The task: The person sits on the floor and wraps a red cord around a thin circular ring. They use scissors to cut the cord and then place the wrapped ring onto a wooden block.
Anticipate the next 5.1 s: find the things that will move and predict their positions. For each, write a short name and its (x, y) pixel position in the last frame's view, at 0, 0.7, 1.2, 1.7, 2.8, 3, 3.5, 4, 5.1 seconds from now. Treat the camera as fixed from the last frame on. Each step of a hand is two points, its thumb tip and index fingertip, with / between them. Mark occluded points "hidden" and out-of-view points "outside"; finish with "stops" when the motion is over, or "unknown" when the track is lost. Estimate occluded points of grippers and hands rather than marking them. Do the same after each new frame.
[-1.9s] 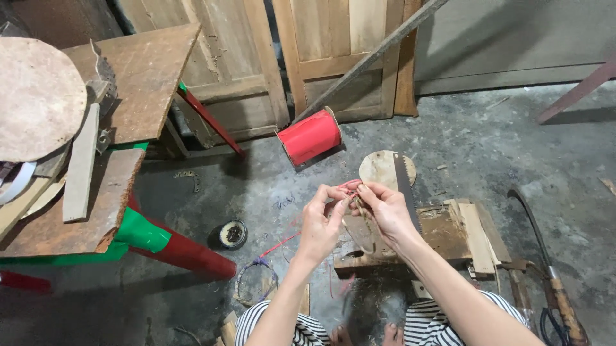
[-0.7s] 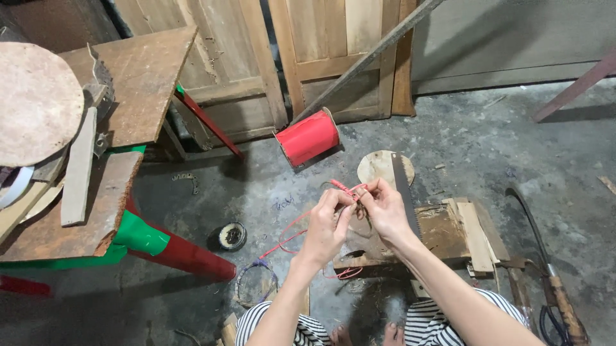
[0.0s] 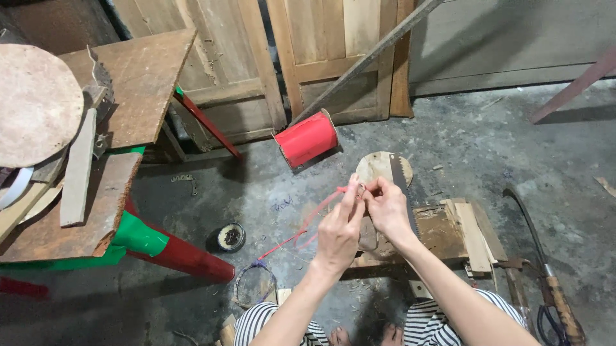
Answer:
thin bamboo ring: (354, 207) (343, 206) (343, 207) (345, 207) (344, 208) (345, 208) (343, 208) (345, 212) (323, 208)
left hand: (361, 204)/(361, 202) (345, 193)/(345, 195) (341, 192)/(336, 192) (344, 202)/(344, 193) (343, 195)/(342, 191) (342, 195)/(342, 193) (342, 197)/(341, 194) (333, 205)/(337, 202) (342, 196)/(345, 203)
right hand: (364, 194)/(363, 193) (358, 191)/(355, 187) (350, 195)/(348, 193) (352, 194)/(349, 192) (347, 193)/(347, 190) (344, 195)/(343, 192) (342, 198)/(339, 196) (364, 186)/(358, 187) (353, 191)/(352, 191)

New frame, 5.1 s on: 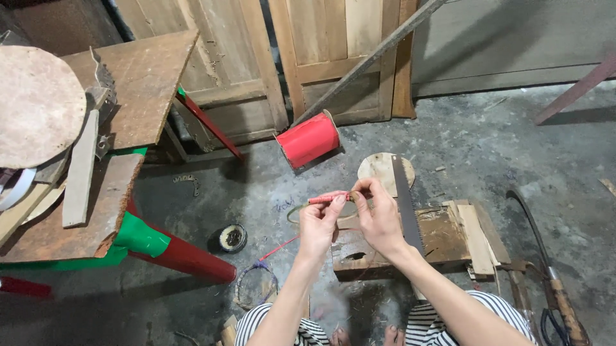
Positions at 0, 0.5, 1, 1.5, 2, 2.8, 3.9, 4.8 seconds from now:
thin bamboo ring: (325, 209) (331, 207) (331, 197) (328, 191) (325, 182) (324, 183) (340, 191) (340, 200)
red cord: (334, 197) (337, 196) (344, 197) (350, 200) (335, 193) (348, 194) (341, 188) (350, 193)
left hand: (344, 196)/(347, 204) (346, 196)/(342, 214) (357, 196)/(343, 219) (360, 208)/(362, 229) (348, 191)/(346, 183) (351, 203)/(354, 209) (347, 192)/(358, 199) (358, 202)/(357, 222)
right hand: (355, 192)/(354, 192) (356, 190)/(354, 189) (366, 187)/(360, 188) (369, 181)/(369, 180) (360, 185)/(358, 186) (363, 182)/(363, 180) (350, 188)/(347, 181) (355, 191)/(344, 185)

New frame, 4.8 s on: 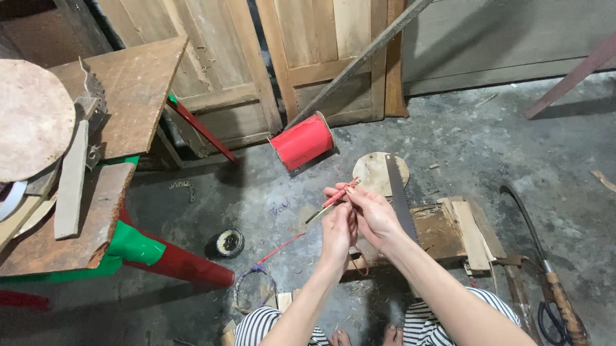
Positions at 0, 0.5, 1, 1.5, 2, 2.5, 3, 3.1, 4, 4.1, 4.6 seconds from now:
thin bamboo ring: (332, 201) (331, 196) (337, 177) (360, 183) (355, 190) (341, 204) (340, 208) (343, 209) (355, 199) (353, 199) (343, 194)
red cord: (342, 193) (341, 194) (342, 190) (346, 191) (349, 192) (340, 201) (335, 215) (336, 216) (334, 212) (334, 212) (332, 203)
left hand: (350, 202)/(350, 222) (352, 206)/(356, 222) (348, 203)/(351, 222) (348, 202)/(357, 217) (356, 213)/(365, 220) (338, 200)/(338, 191) (331, 199)/(331, 197) (330, 198)/(331, 197) (324, 197)/(323, 195) stops
right hand: (347, 191)/(336, 185) (351, 190)/(339, 184) (348, 188)/(337, 180) (348, 186)/(342, 175) (352, 189)/(343, 181) (338, 206)/(328, 209) (337, 207)/(337, 211) (337, 205)/(338, 214) (331, 208)/(336, 228) (331, 208)/(335, 228) (335, 206)/(341, 221)

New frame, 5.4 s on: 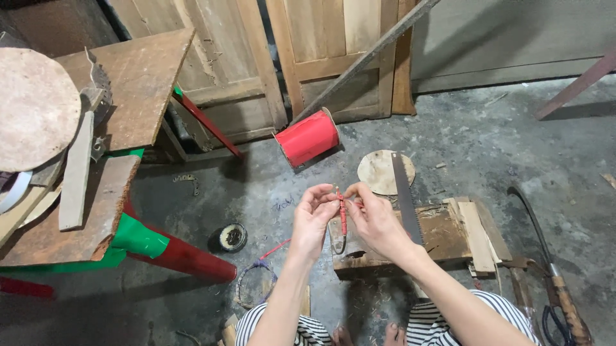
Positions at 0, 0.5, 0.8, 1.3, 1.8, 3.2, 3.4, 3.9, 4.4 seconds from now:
thin bamboo ring: (340, 218) (342, 200) (340, 204) (340, 206) (341, 207) (336, 202) (338, 200) (336, 193) (332, 194)
red cord: (343, 209) (341, 209) (338, 211) (337, 211) (338, 211) (336, 199) (337, 201) (333, 199) (331, 199)
left hand: (340, 203)/(330, 186) (335, 203)/(335, 193) (337, 203)/(338, 195) (337, 202)/(336, 193) (339, 204)/(337, 195) (342, 202)/(339, 192) (336, 200)/(337, 193) (330, 193)/(331, 186) (326, 193)/(327, 185)
right hand: (348, 203)/(345, 199) (342, 201)/(337, 194) (345, 203)/(339, 199) (344, 204)/(339, 198) (345, 205)/(343, 201) (347, 210)/(344, 209) (348, 208)/(343, 214) (344, 208)/(332, 214) (347, 208)/(336, 213)

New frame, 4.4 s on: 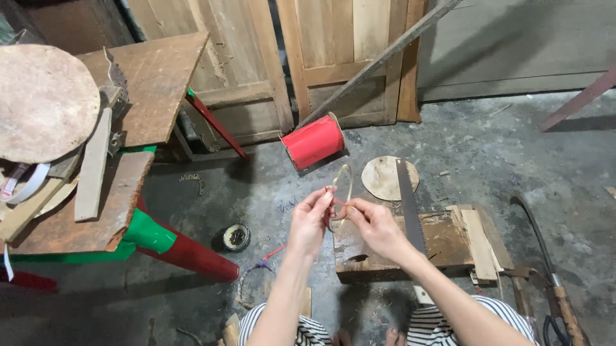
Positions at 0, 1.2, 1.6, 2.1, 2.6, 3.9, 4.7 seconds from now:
thin bamboo ring: (338, 196) (308, 183) (273, 185) (291, 170) (317, 185) (353, 182) (358, 179)
red cord: (337, 201) (328, 196) (290, 184) (280, 178) (303, 185) (373, 193) (375, 197)
large dark-handled scissors: (556, 330) (556, 330) (556, 330) (556, 330) (556, 330) (553, 322) (606, 231)
left hand: (332, 195)/(333, 187) (276, 183)/(282, 174) (250, 187)/(253, 179) (261, 187)/(261, 180) (280, 189)/(282, 182) (336, 187)/(338, 179) (337, 184)/(340, 173)
right hand: (352, 209)/(341, 214) (377, 215)/(371, 224) (470, 186)/(468, 174) (523, 274)/(519, 275) outside (533, 321)/(562, 335) (606, 242)/(569, 245)

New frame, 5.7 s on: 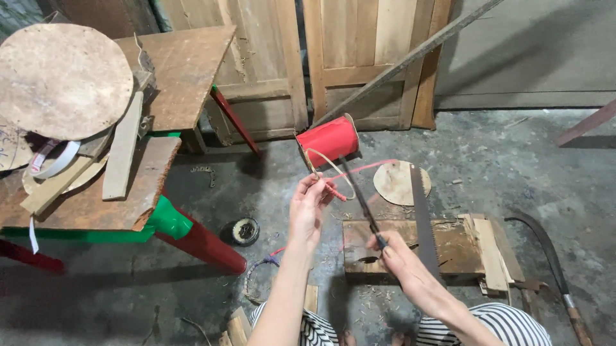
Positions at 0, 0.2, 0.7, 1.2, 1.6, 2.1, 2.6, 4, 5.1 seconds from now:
thin bamboo ring: (329, 174) (326, 171) (327, 162) (352, 180) (358, 190) (363, 194) (353, 184) (357, 204) (355, 192)
red cord: (342, 179) (339, 179) (340, 178) (356, 192) (360, 200) (361, 203) (352, 205) (351, 199) (334, 200)
large dark-handled scissors: (368, 213) (370, 236) (384, 244) (381, 246) (382, 245) (380, 243) (389, 243) (384, 238) (572, 315)
left hand: (323, 182)/(320, 175) (321, 180)/(315, 174) (326, 182)/(321, 171) (343, 189)/(341, 180) (347, 194)/(344, 186) (351, 195)/(348, 187) (343, 193)/(342, 184) (352, 205)/(353, 203) (328, 181)/(339, 178)
right hand: (386, 249)/(368, 251) (392, 251)/(377, 245) (380, 268)/(368, 246) (371, 260)/(372, 243) (371, 257)/(372, 243) (369, 257)/(375, 246) (378, 253)/(380, 243) (375, 258)/(392, 224) (554, 313)/(583, 323)

